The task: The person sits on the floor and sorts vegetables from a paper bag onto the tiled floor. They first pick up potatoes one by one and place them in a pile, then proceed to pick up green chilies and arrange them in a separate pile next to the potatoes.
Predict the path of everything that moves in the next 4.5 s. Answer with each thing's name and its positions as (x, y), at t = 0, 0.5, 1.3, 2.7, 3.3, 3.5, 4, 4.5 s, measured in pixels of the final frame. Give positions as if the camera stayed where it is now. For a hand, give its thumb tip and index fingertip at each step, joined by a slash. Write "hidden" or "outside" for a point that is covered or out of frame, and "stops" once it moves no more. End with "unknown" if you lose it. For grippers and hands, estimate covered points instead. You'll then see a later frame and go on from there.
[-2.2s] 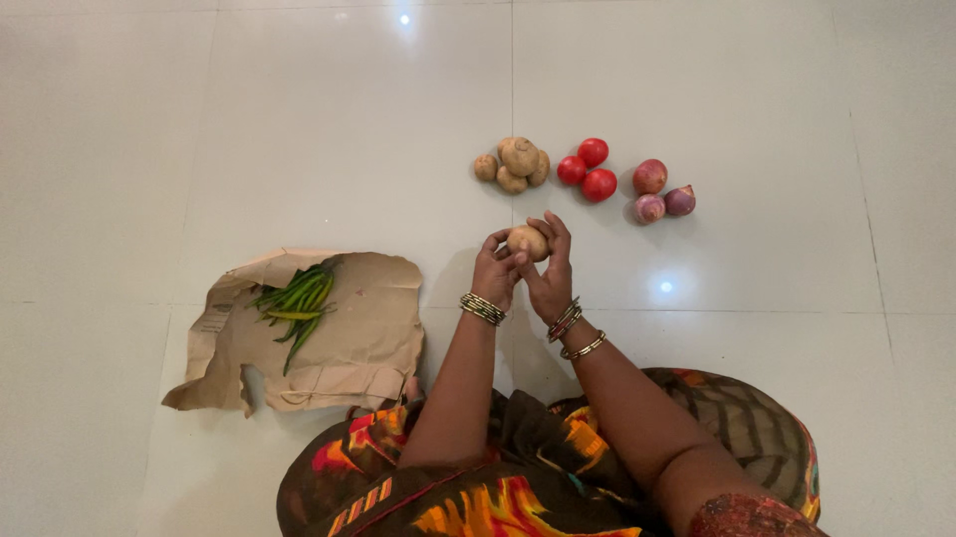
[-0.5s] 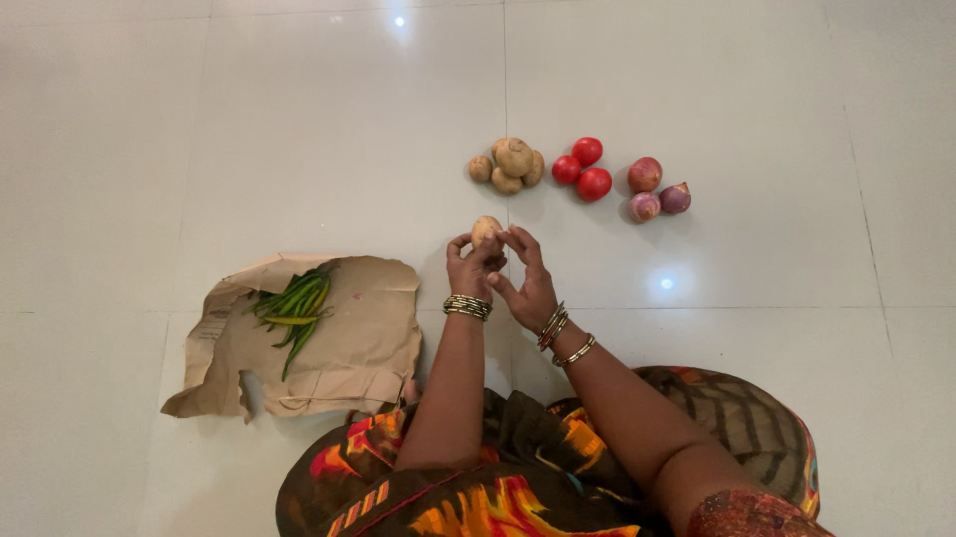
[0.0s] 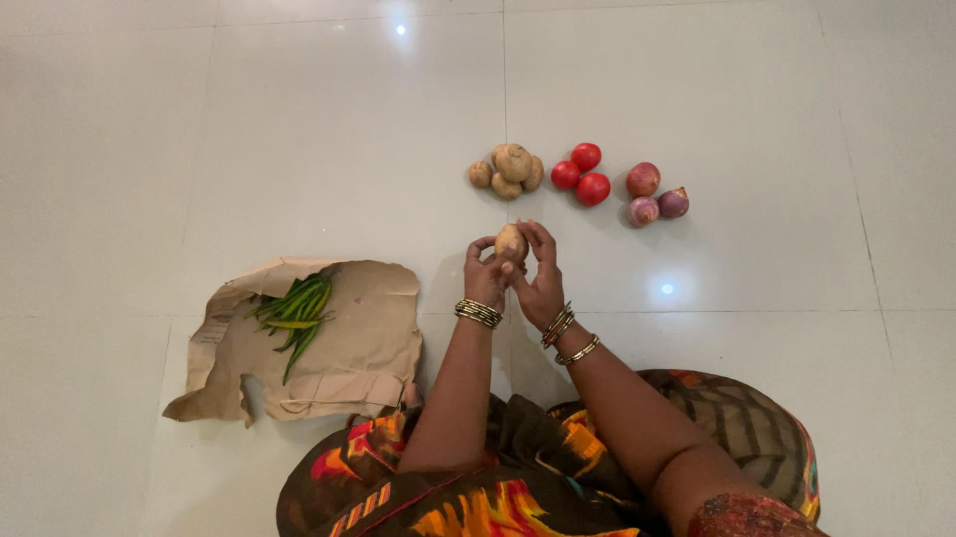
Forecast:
light brown potato: (509, 242) (511, 245) (521, 243) (515, 246) (476, 250) (457, 240) (454, 119) (469, 125)
left hand: (511, 244)/(496, 240) (506, 248)/(496, 243) (515, 255)/(509, 238) (505, 246)/(515, 236) (477, 245)/(469, 242) (460, 236)/(449, 235) (463, 127)/(439, 112) (455, 123)/(441, 123)
right hand: (505, 263)/(531, 222) (512, 257)/(532, 223) (513, 256)/(538, 220) (507, 263)/(532, 226) (519, 259)/(536, 241) (502, 274)/(523, 244) (492, 278)/(513, 243) (488, 278)/(510, 245)

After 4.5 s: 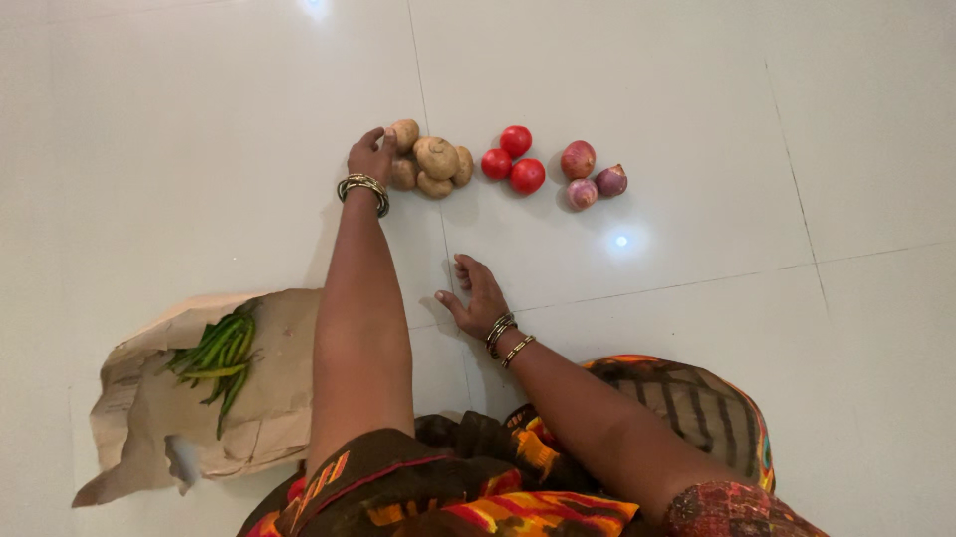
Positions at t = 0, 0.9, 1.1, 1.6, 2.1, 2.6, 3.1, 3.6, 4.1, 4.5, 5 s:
light brown potato: (402, 136) (427, 133) stops
yellowish-green chili: (214, 373) (214, 373) (226, 356) (253, 318) (276, 286) (298, 284) (443, 290) (501, 272) stops
left hand: (392, 131)/(379, 131) (254, 309)/(250, 314) (295, 309)/(274, 301) (346, 295)/(331, 295) (311, 271)/(293, 270) (338, 266)/(329, 259) (443, 280)/(432, 271) (485, 291)/(481, 291) stops
right hand: (440, 294)/(459, 256) (470, 312)/(483, 291) (476, 320)/(487, 304) (474, 325)/(481, 305) (447, 304)/(458, 293) (452, 396)/(448, 384) (465, 349)/(478, 341) (484, 269)/(486, 274) (495, 251)/(498, 256) (498, 252)/(499, 254) (502, 246)/(504, 249)

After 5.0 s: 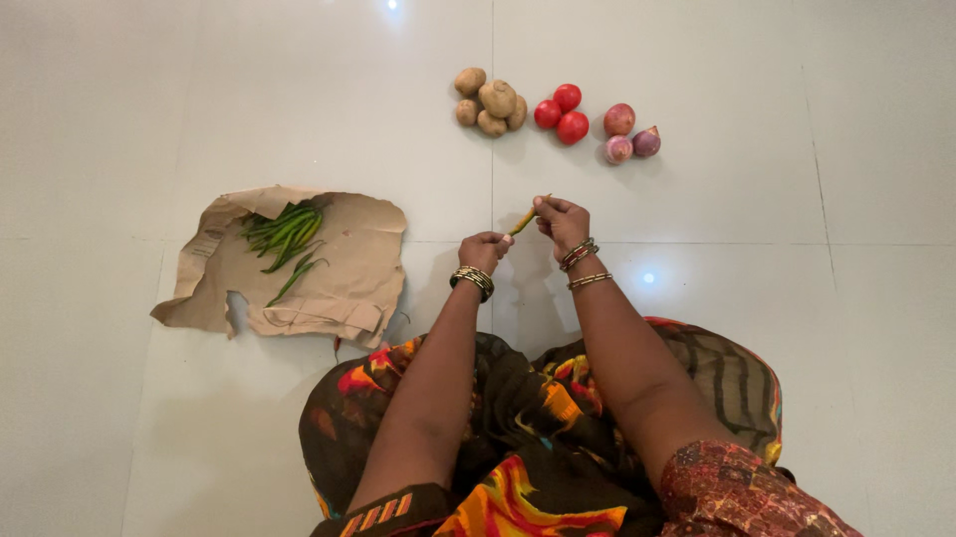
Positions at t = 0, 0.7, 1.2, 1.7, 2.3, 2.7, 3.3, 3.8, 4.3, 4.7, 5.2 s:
yellowish-green chili: (524, 221) (604, 186) (626, 194) (618, 208) (618, 208) (618, 208) (618, 208) (618, 208) (613, 207) (625, 203) (642, 198)
long dark green chili: hidden hidden hidden hidden hidden hidden hidden hidden (396, 208) (476, 223) (529, 207)
left hand: (509, 238)/(508, 241) (488, 231)/(477, 223) (457, 254)/(408, 230) (341, 230)/(315, 222) (321, 251)/(266, 193) (323, 261)/(290, 219) (316, 265)/(308, 254) (310, 267)/(303, 257) (379, 222)/(370, 215) (453, 222)/(450, 223) (514, 219)/(495, 189)
right hand: (531, 201)/(532, 206) (589, 198)/(604, 193) (592, 216)/(627, 200) (503, 297)/(508, 235) (496, 294)/(491, 222) (495, 294)/(491, 224) (499, 295)/(498, 224) (499, 297)/(496, 227) (615, 225)/(629, 207) (622, 209)/(634, 193) (526, 229)/(525, 233)

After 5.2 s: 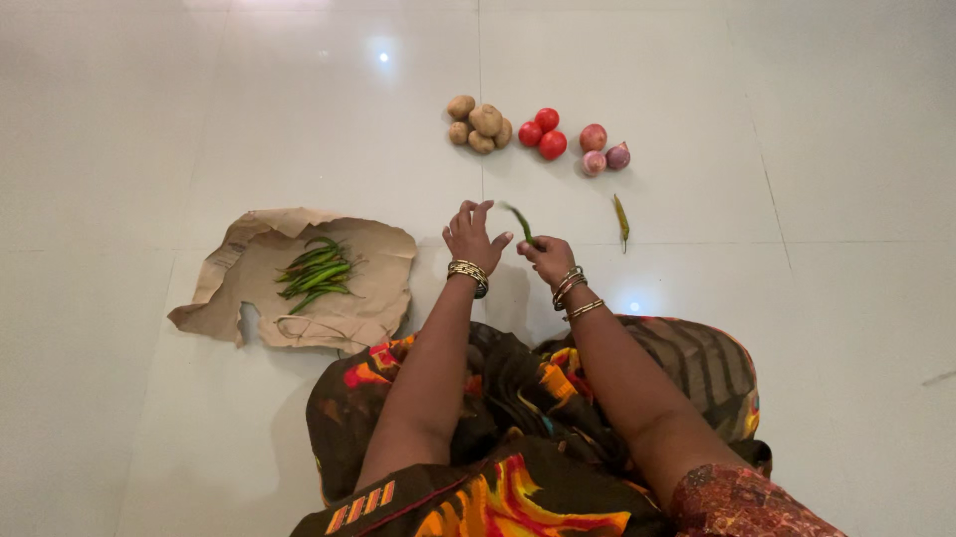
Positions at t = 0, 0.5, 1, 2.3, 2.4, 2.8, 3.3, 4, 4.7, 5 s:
yellowish-green chili: (621, 219) (621, 219) (621, 219) (621, 219) (621, 219) (621, 219) (621, 219) (625, 217) (415, 172) (404, 177)
long dark green chili: (523, 225) (517, 211) (519, 224) (520, 223) (520, 218) (518, 222) (517, 222) (636, 219) (428, 171) (422, 169)
left hand: (509, 236)/(491, 208) (502, 241)/(498, 241) (499, 238)/(498, 245) (498, 231)/(503, 249) (495, 230)/(501, 248) (497, 230)/(501, 248) (498, 230)/(503, 248) (488, 214)/(489, 227) (481, 174)/(482, 177) (470, 169)/(473, 172)
right hand: (521, 246)/(519, 250) (505, 225)/(496, 230) (517, 208)/(516, 210) (527, 199)/(529, 204) (506, 214)/(507, 217) (526, 198)/(527, 204) (523, 203)/(520, 203) (624, 232)/(630, 235) (413, 183)/(425, 179) (402, 182)/(417, 162)

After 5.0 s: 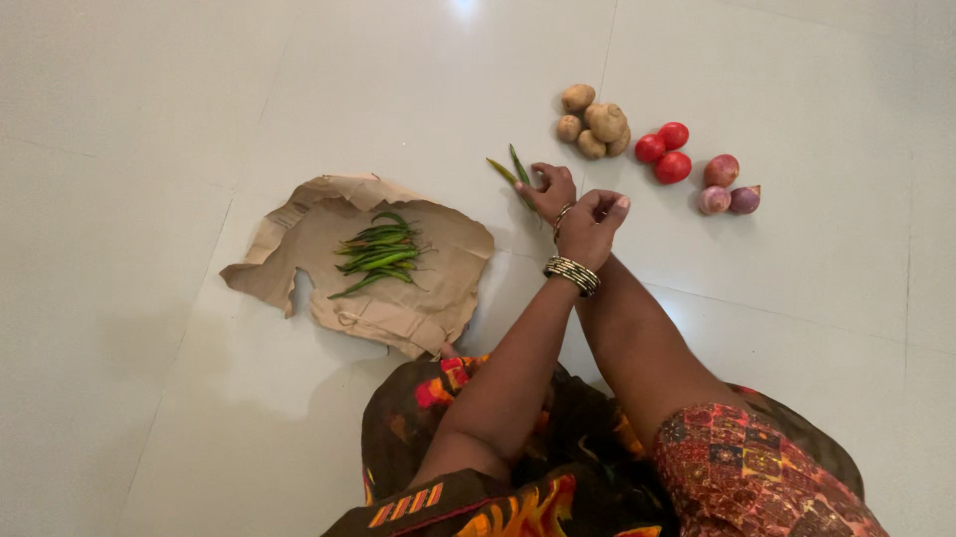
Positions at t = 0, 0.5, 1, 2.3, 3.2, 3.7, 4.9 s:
short olive-green chili: hidden hidden hidden (646, 249) (638, 253) (644, 242) (533, 181)
left hand: (626, 201)/(621, 203) (636, 192)/(631, 191) (628, 188)/(624, 186) (610, 259)/(602, 256) (613, 261)/(604, 266) (615, 261)/(607, 266) (535, 199)/(533, 205)
right hand: (517, 186)/(535, 167) (439, 227)/(437, 222) (416, 263)/(415, 253) (623, 250)/(620, 251) (640, 241)/(636, 239) (624, 253)/(622, 248) (644, 245)/(643, 242)

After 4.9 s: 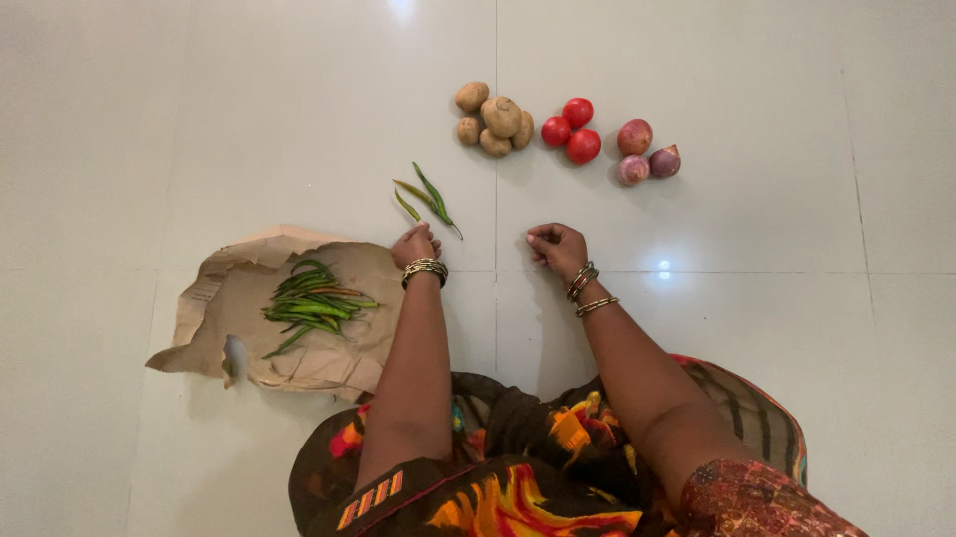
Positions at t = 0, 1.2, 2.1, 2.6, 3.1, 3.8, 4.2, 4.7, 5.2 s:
thick bright green chili: hidden hidden hidden hidden (480, 265) (521, 218) (529, 233) stops
left hand: (424, 220)/(426, 226) (442, 213)/(413, 208) (310, 288)/(290, 305) (310, 283)/(295, 296) (473, 249)/(480, 258) (503, 250)/(499, 256) (506, 260)/(501, 266) stops
right hand: (529, 239)/(530, 236) (527, 242)/(528, 239) (521, 237)/(523, 234) (517, 236)/(519, 233) (476, 242)/(468, 241) (513, 224)/(516, 218) (532, 218)/(534, 214) (527, 219)/(532, 214) (511, 234)/(515, 227)

